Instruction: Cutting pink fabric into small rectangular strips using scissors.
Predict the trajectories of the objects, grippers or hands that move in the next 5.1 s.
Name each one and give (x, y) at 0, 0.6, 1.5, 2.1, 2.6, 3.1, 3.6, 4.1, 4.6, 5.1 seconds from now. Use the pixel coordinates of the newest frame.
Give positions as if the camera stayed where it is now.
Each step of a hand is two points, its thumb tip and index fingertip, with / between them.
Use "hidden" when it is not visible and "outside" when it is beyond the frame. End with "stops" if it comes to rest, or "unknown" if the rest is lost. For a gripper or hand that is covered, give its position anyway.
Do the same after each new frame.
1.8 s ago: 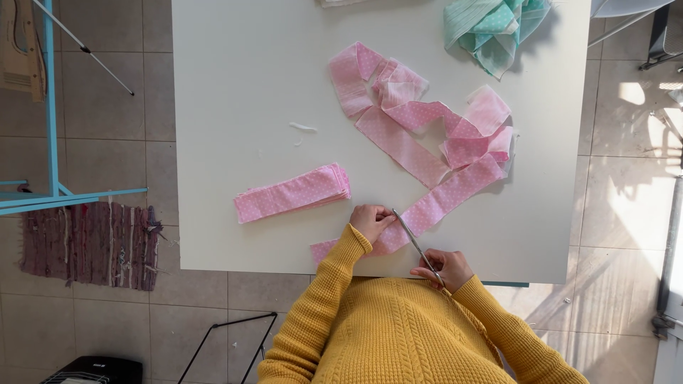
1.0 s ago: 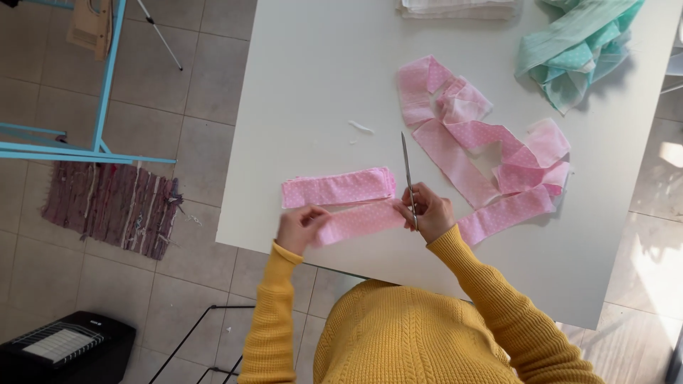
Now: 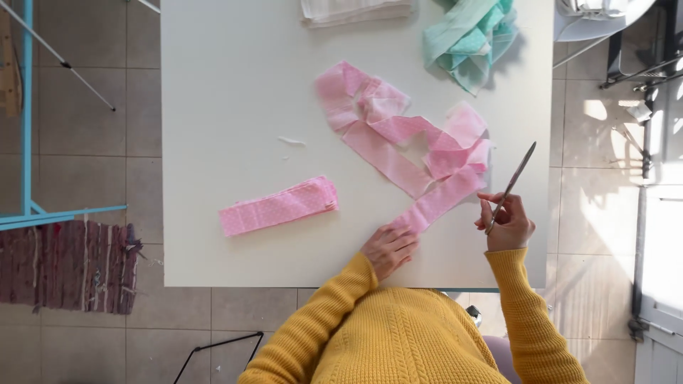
metal scissors: (507, 192) (454, 271) (432, 244) (335, 176) (396, 192) (481, 206) (425, 221) (421, 241) (390, 184) (433, 270)
long chain of pink fabric: (411, 137) (400, 139) (397, 136) (397, 136) (397, 136) (407, 137) (404, 136) (406, 134) (406, 134) (414, 140)
pink dotted fabric strip: (438, 203) (366, 253) (365, 262) (285, 221) (280, 207) stops
pink dotted fabric strip: hidden hidden hidden hidden hidden (423, 209) (348, 239) (368, 225) (357, 225) (351, 260)
left hand: (408, 259)/(415, 243) (406, 240)/(397, 219) (395, 242)/(389, 244) (245, 228)/(242, 228) (339, 213)/(334, 209) (428, 231)/(424, 222) (328, 262)/(322, 253) (368, 231)/(357, 225) (345, 270)/(349, 260) (382, 260)/(368, 237)
right hand: (481, 200)/(489, 201) (451, 292)/(457, 283) (422, 270)/(430, 259) (325, 195)/(337, 193) (384, 202)/(387, 195) (466, 211)/(478, 214) (424, 236)/(427, 230) (415, 261)/(422, 259) (397, 207)/(392, 193) (436, 289)/(442, 284)

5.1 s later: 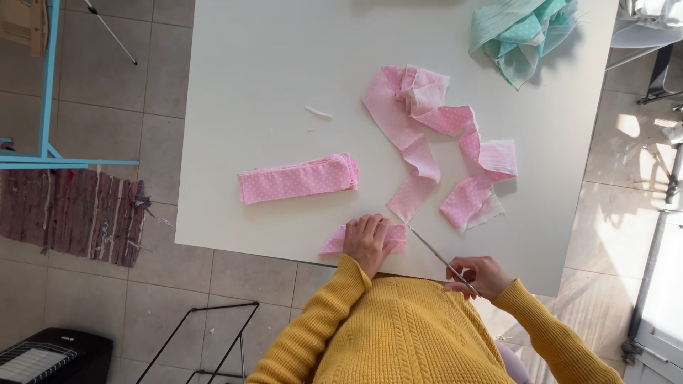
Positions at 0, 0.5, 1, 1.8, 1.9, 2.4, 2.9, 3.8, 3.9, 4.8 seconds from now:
metal scissors: (445, 262) (432, 248) (432, 241) (350, 142) (349, 142) (497, 126) outside (404, 122) (429, 126) (426, 231)
long chain of pink fabric: (446, 128) (446, 128) (446, 128) (446, 128) (446, 128) (443, 124) (518, 105) (492, 117) (491, 116) (521, 127)
pink dotted fabric strip: (363, 241) (364, 241) (364, 247) (296, 182) (295, 179) stops
pink dotted fabric strip: hidden hidden hidden hidden hidden (421, 181) (443, 184) (333, 236) (330, 235) (367, 222)
left hand: (395, 246)/(384, 221) (395, 233)/(383, 233) (391, 241)/(385, 237) (247, 179)/(243, 182) (250, 177)/(243, 178) (426, 186)/(410, 171) (441, 207)/(446, 180) (368, 249)/(359, 224) (366, 250)/(355, 221) (399, 240)/(396, 207)
right hand: (446, 282)/(452, 278) (432, 271)/(444, 269) (426, 264)/(434, 252) (338, 168)/(353, 165) (341, 169)/(357, 165) (477, 144)/(507, 133) (650, 97)/(678, 102) (409, 154)/(407, 130) (425, 157)/(425, 136) (418, 254)/(426, 260)

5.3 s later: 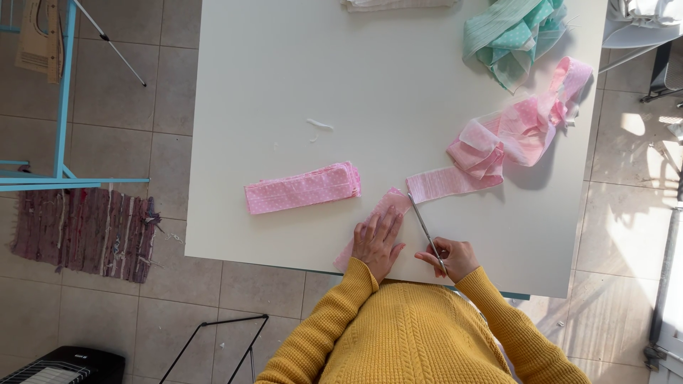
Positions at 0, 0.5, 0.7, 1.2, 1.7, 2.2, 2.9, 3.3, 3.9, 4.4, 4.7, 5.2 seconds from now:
metal scissors: (428, 237) (447, 231) (448, 219) (375, 171) (348, 154) (526, 162) (449, 258) (421, 239) (440, 219) (363, 170) (340, 149) (487, 188)
long chain of pink fabric: (518, 130) (518, 130) (518, 130) (518, 130) (518, 130) (521, 136) (528, 148) (528, 148) (528, 148) (528, 148) (528, 148) (537, 147)
pink dotted fabric strip: (371, 229) (382, 238) (377, 244) (318, 206) (300, 192) (304, 189) (304, 189) (304, 189) (304, 189) (304, 189) hidden hidden
pink dotted fabric strip: (452, 182) (452, 182) (452, 182) (452, 182) (452, 182) (441, 191) (358, 225) (361, 226) (387, 206) (312, 206) (303, 192) (304, 191)
left hand: (402, 246)/(398, 216) (403, 207)/(405, 185) (401, 214)/(401, 201) (277, 201)/(272, 198) (258, 193)/(254, 194) (411, 246)/(416, 216) (397, 236)/(393, 206) (403, 235)/(390, 201) (399, 207)/(395, 197) (269, 197)/(252, 192) (254, 196)/(233, 191) (436, 215)/(434, 186)
right hand: (417, 256)/(431, 262) (431, 255)/(443, 257) (424, 242)/(437, 233) (358, 202)/(376, 187) (342, 183)/(358, 170) (509, 174)/(515, 163) (446, 271)/(451, 273) (409, 256)/(422, 263) (417, 240)/(434, 238) (354, 200)/(370, 188) (340, 178)/(351, 164) (487, 206)/(492, 195)

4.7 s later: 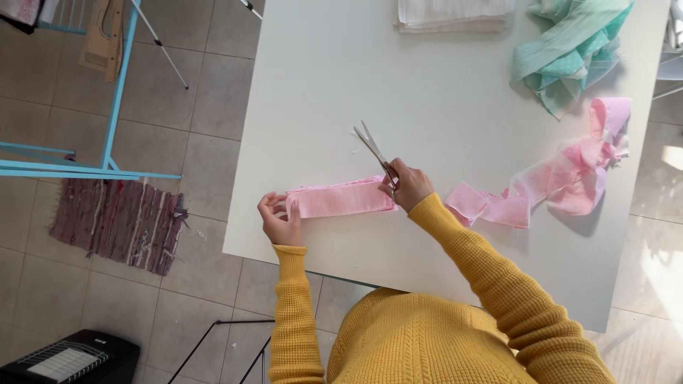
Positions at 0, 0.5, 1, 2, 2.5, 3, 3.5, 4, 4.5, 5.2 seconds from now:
metal scissors: (382, 160) (529, 209) (550, 213) (495, 279) (467, 265) (465, 268) (462, 265) (458, 211) (469, 192) (371, 225)
long chain of pink fabric: (574, 171) (583, 172) (592, 172) (591, 172) (589, 175) stops
pink dotted fabric strip: (465, 203) (471, 203) (460, 214) (451, 251) (443, 258) (435, 258) (428, 259) (424, 257) (388, 240) (338, 201)
pink dotted fabric strip: (506, 208) (501, 209) (507, 213) (479, 229) stops
left hand: (296, 199)/(277, 193) (474, 232)/(474, 203) (462, 219)/(459, 210) (458, 240)/(452, 240) (450, 243)/(448, 243) (445, 247)/(442, 245) (438, 247)/(438, 241) (428, 253)/(423, 235) (340, 246)/(341, 239) (291, 222)/(298, 214)
right hand: (380, 188)/(392, 175) (527, 227)/(533, 216) (543, 233)/(553, 228) (500, 304)/(504, 306) (464, 292)/(470, 288) (462, 297)/(470, 284) (459, 293)/(470, 283) (439, 246)/(448, 237) (445, 220)/(456, 214) (389, 218)/(382, 210)

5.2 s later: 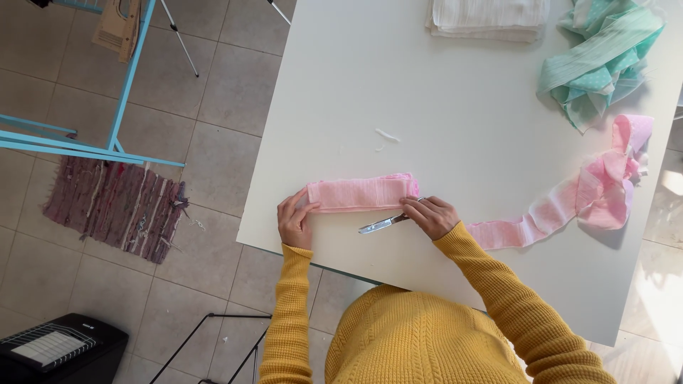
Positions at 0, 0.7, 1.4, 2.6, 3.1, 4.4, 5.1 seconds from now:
metal scissors: (393, 220) (570, 248) (516, 279) (505, 233) (412, 162) (596, 180) (477, 268)
long chain of pink fabric: (603, 183) (603, 183) (580, 195) (572, 195) (572, 195) (597, 186) (597, 184)
pink dotted fabric strip: (499, 234) (499, 234) (441, 225) (462, 228) (361, 193) stops
pink dotted strip with white backing: hidden (583, 195) (583, 195) (583, 195) (583, 195) (455, 236) (442, 235)
left hand: (310, 211)/(319, 204) (424, 225)/(422, 192) (438, 282)/(441, 247) (475, 232)/(464, 223) (321, 190)/(312, 188) (397, 257)/(396, 240) (449, 256)/(453, 230)
right hand: (412, 214)/(406, 205) (553, 254)/(557, 251) (509, 296)/(511, 295) (473, 249)/(493, 238) (402, 194)/(419, 178) (584, 198)/(609, 189) (465, 285)/(471, 295)

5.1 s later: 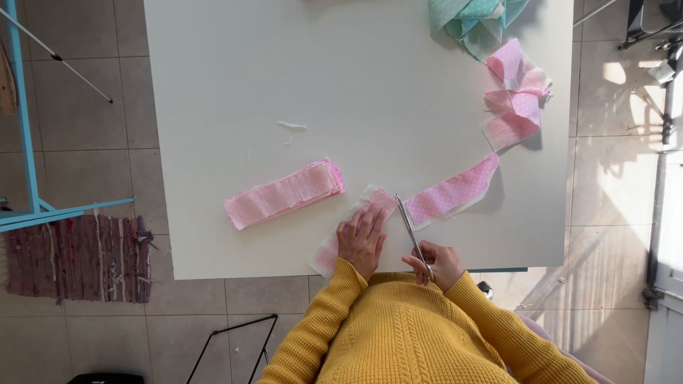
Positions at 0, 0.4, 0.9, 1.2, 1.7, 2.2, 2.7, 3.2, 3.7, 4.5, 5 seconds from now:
metal scissors: (414, 240) (413, 242) (383, 206) (349, 170) (384, 172) (421, 229) (412, 262) (407, 252) (401, 241) (405, 228) (456, 222)
pink dotted strip with white backing: (354, 229) (378, 210) (354, 220) (299, 209) (319, 214) (341, 231) stops
left hand: (383, 237)/(379, 211) (384, 209)/(386, 185) (338, 213)/(332, 206) (242, 216)/(242, 215) (262, 243)/(264, 239) (347, 259)/(353, 243) (387, 252)/(373, 216) (386, 253)/(372, 217) (385, 253)/(370, 218) (385, 256)/(372, 219) (372, 160)/(334, 130)
right hand: (406, 260)/(415, 268) (401, 260)/(415, 265) (365, 235)/(377, 216) (339, 201)/(352, 189) (367, 201)/(378, 193) (412, 253)/(418, 242) (404, 283)/(413, 284) (399, 274)/(409, 276) (392, 261)/(401, 263) (396, 250)/(407, 253) (442, 242)/(448, 246)

